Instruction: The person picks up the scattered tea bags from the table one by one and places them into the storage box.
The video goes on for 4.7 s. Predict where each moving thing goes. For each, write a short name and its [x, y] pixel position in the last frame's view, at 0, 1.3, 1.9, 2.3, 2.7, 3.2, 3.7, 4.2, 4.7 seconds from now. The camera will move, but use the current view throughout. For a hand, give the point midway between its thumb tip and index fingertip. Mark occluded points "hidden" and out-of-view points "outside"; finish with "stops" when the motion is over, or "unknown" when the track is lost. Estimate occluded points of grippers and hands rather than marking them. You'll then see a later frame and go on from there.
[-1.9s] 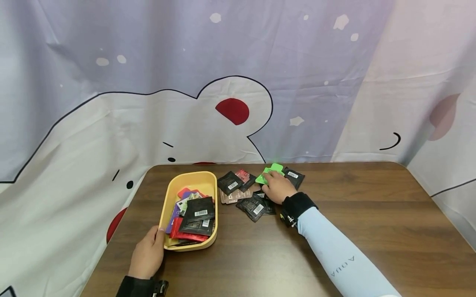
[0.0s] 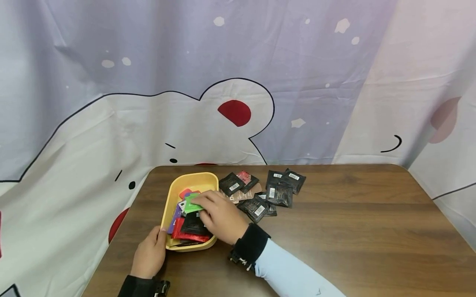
green tea bag: [193, 203] [180, 214] stops
black tea bag: [280, 195] [280, 195] [280, 195] [280, 195] [280, 195] [275, 196] [277, 192] [276, 186] [248, 184]
right hand: [196, 205] [182, 217] [216, 204] [260, 192] [272, 191] [277, 198] [282, 196] [280, 189] [250, 185]

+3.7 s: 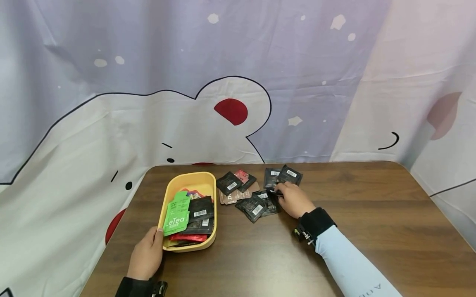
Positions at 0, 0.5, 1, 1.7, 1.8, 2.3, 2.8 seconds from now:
black tea bag: [274, 191] [273, 185] [245, 183] [197, 173] [193, 175] [190, 176] [185, 191]
right hand: [280, 195] [277, 187] [248, 184] [201, 176] [198, 176] [195, 177] [185, 175]

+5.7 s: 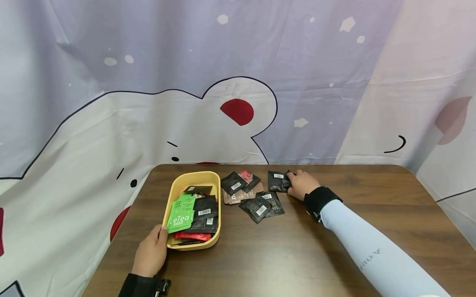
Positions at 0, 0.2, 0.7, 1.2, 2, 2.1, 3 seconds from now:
black tea bag: [288, 179] [289, 176] [287, 171] [246, 171] [196, 179] [194, 179] [197, 189]
right hand: [291, 182] [292, 179] [290, 171] [249, 173] [201, 181] [199, 183] [191, 185]

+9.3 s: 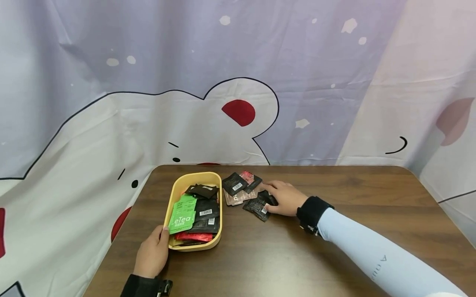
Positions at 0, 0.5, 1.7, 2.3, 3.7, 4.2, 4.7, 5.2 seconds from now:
black tea bag: [257, 209] [256, 208] [257, 202] [237, 188] [187, 189] [200, 192] stops
right hand: [265, 196] [259, 208] [261, 204] [238, 189] [188, 190] [185, 194] [220, 188] [265, 191]

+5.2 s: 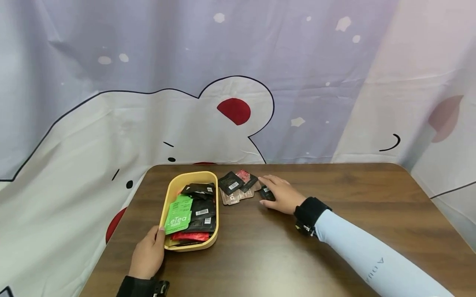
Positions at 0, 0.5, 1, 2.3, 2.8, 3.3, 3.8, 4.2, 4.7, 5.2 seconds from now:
black tea bag: [267, 194] [268, 197] [267, 196] [219, 183] [191, 188] [190, 189] [197, 191] stops
right hand: [261, 190] [267, 199] [270, 198] [221, 184] [196, 185] [193, 188] [191, 191] [206, 183] [223, 184] [224, 186]

